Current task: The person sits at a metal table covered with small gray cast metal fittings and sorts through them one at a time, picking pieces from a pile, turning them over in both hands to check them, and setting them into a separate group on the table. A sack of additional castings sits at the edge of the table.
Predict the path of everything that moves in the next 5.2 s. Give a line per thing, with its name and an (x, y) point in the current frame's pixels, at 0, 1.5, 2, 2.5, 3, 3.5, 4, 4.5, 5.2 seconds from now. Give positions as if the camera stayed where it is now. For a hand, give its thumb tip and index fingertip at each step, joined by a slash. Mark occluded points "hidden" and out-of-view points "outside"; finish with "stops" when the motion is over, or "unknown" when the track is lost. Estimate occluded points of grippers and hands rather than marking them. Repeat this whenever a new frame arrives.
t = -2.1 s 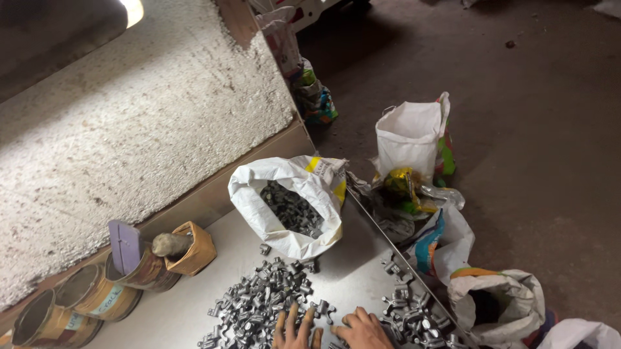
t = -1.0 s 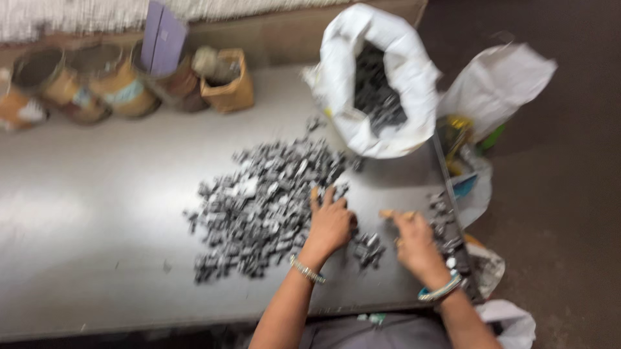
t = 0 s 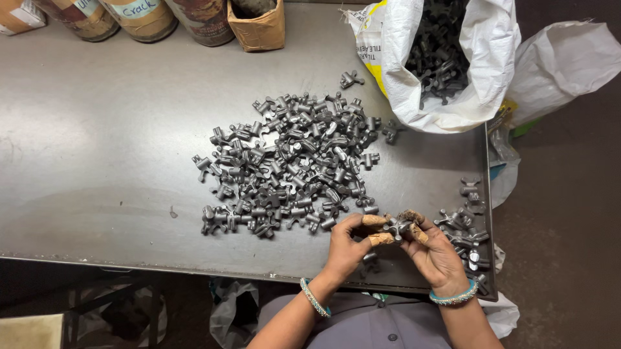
gray cast metal fitting: (398, 228) (401, 241) (405, 248) (396, 236) (382, 261) hidden hidden hidden hidden
gray cast metal fitting: (369, 207) (369, 207) (369, 207) (369, 207) (369, 207) (371, 207) (394, 228) (393, 240) (385, 241)
left hand: (384, 237)/(382, 221) (385, 252)/(380, 244) (375, 253)/(381, 242) (381, 246)/(379, 240) (339, 243)/(331, 228) (334, 241)/(319, 208) (376, 242)/(367, 215) (378, 249)/(381, 233) (368, 247)/(368, 235)
right hand: (416, 226)/(408, 212) (418, 231)/(402, 235) (425, 236)/(403, 239) (408, 239)/(401, 240) (399, 252)/(397, 256) (360, 215)/(376, 194) (408, 230)/(402, 213) (399, 238)/(384, 221) (399, 233)/(385, 234)

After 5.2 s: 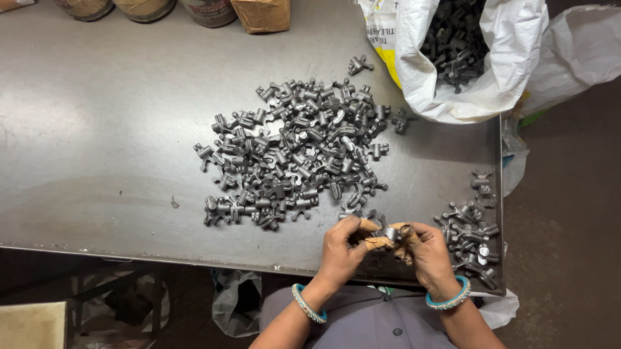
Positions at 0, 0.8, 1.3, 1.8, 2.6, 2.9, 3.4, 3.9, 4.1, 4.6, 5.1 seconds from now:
gray cast metal fitting: hidden (359, 222) (386, 226) (399, 227) hidden hidden hidden hidden hidden hidden hidden
gray cast metal fitting: hidden hidden hidden (368, 198) (372, 199) (385, 211) (395, 239) (389, 236) (388, 234) hidden hidden
gray cast metal fitting: hidden hidden hidden hidden hidden (373, 182) (373, 182) (373, 182) (373, 182) (373, 182) (387, 205)
left hand: (374, 239)/(373, 227) (341, 238)/(335, 209) (359, 242)/(351, 194) (360, 248)/(360, 204) (351, 242)/(345, 209) (355, 240)/(347, 209) (380, 241)/(381, 221) (372, 227)/(373, 219) (361, 222)/(361, 216) (342, 211)/(337, 172) (349, 214)/(348, 187)
right hand: (405, 226)/(390, 226) (366, 235)/(381, 204) (398, 233)/(396, 216) (411, 232)/(400, 217) (361, 211)/(383, 184) (385, 218)/(395, 196) (399, 238)/(393, 214) (404, 235)/(391, 222) (406, 235)/(391, 224) (372, 185)/(386, 156) (388, 219)/(390, 194)

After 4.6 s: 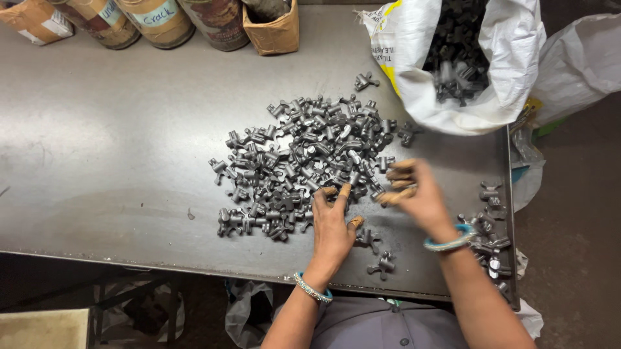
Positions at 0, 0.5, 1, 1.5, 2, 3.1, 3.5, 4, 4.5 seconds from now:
gray cast metal fitting: (377, 193) (395, 216) (408, 229) (414, 229) hidden hidden hidden hidden hidden
gray cast metal fitting: hidden hidden (374, 213) (374, 213) (374, 213) (398, 239) (400, 240) (479, 245) (572, 316)
left hand: (351, 222)/(345, 184) (359, 226)/(357, 198) (376, 237)/(377, 219) (366, 243)/(365, 229) (359, 250)/(352, 225) (372, 249)/(371, 228) (377, 251)/(380, 231) (372, 244)/(370, 226) (395, 165)/(384, 130)
right hand: (381, 197)/(394, 168) (398, 231)/(399, 205) (424, 229)/(412, 216) (428, 216)/(409, 225) (386, 205)/(388, 192) (406, 247)/(422, 232) (401, 249)/(420, 230) (504, 248)/(486, 231) (551, 299)/(559, 297)

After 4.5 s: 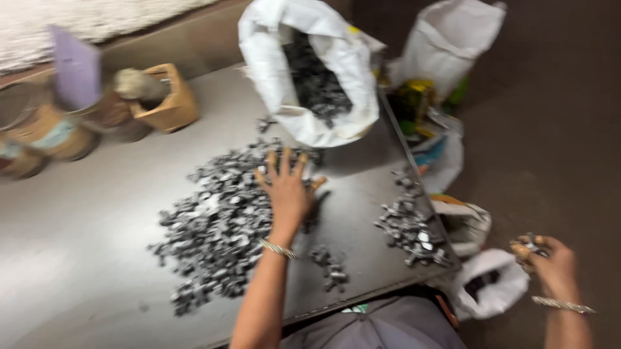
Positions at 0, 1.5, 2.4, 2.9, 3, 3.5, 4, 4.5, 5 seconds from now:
gray cast metal fitting: hidden hidden (364, 235) (368, 247) (366, 251) (364, 255) hidden hidden hidden
gray cast metal fitting: hidden hidden hidden hidden hidden (338, 219) (338, 219) (364, 227) (369, 240)
left hand: (326, 179)/(305, 153) (286, 128)/(270, 101) (340, 194)/(338, 184) (349, 254)/(327, 220) (347, 254)/(324, 220) (347, 262)/(329, 233) (332, 282)/(320, 261) (340, 268)/(333, 249) (347, 264)/(334, 245)
right hand: (511, 239)/(517, 233) (357, 254)/(350, 232) (368, 251)/(370, 227) (382, 253)/(377, 236) (381, 256)/(376, 239) (378, 248)/(360, 247) (345, 220)/(339, 188) (374, 233)/(368, 215) (382, 241)/(368, 229)

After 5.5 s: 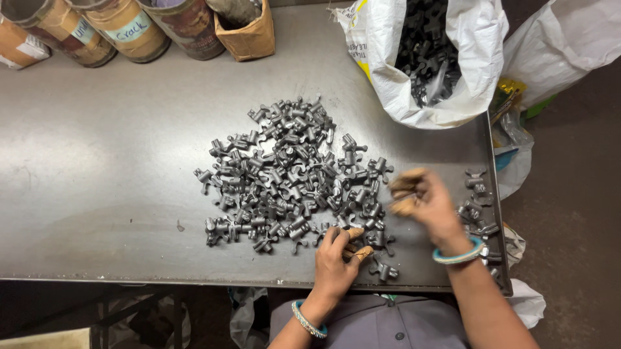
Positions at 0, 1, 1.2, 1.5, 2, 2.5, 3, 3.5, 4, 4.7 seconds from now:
gray cast metal fitting: (378, 238) (399, 228) (398, 230) (394, 229) (385, 233) (383, 242) (378, 238) hidden hidden hidden
gray cast metal fitting: hidden hidden hidden hidden hidden (366, 201) (366, 201) (363, 196) (387, 222) (387, 229)
left hand: (360, 252)/(359, 231) (369, 249)/(362, 230) (367, 250)/(363, 230) (366, 251)/(364, 231) (364, 252)/(362, 231) (368, 250)/(372, 236) (365, 252)/(365, 240) (351, 240)/(345, 218) (366, 239)/(368, 219) (380, 242)/(379, 235)
right hand: (392, 207)/(400, 178) (418, 225)/(404, 211) (416, 227)/(402, 213) (407, 235)/(405, 219) (418, 237)/(415, 224) (415, 248)/(400, 233) (394, 243)/(384, 226) (363, 204)/(361, 187) (406, 220)/(398, 203) (410, 220)/(396, 218)

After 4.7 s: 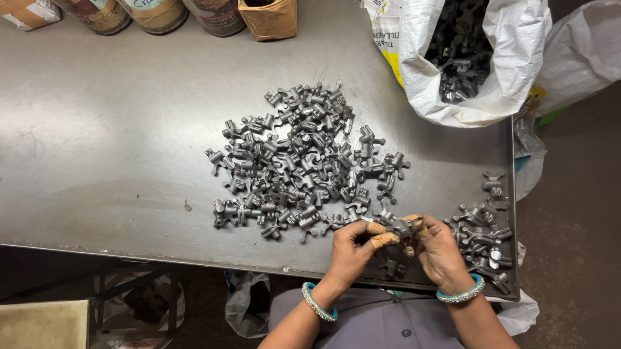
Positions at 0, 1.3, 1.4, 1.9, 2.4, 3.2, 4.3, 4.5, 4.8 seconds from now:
gray cast metal fitting: hidden (396, 223) (401, 222) (397, 228) (399, 237) (400, 236) (485, 215) (481, 216) (398, 242)
left hand: (386, 238)/(385, 231) (353, 240)/(353, 220) (358, 241)/(355, 221) (367, 241)/(362, 223) (383, 241)/(385, 226) (377, 252)/(385, 241) (382, 265)/(380, 251) (378, 264)/(381, 249) (393, 267)/(378, 237)
right hand: (417, 219)/(403, 216) (416, 229)/(404, 214) (421, 232)/(419, 209) (408, 233)/(406, 214) (416, 243)/(411, 228) (415, 231)/(401, 218) (498, 218)/(503, 206) (493, 221)/(497, 208) (422, 244)/(417, 229)

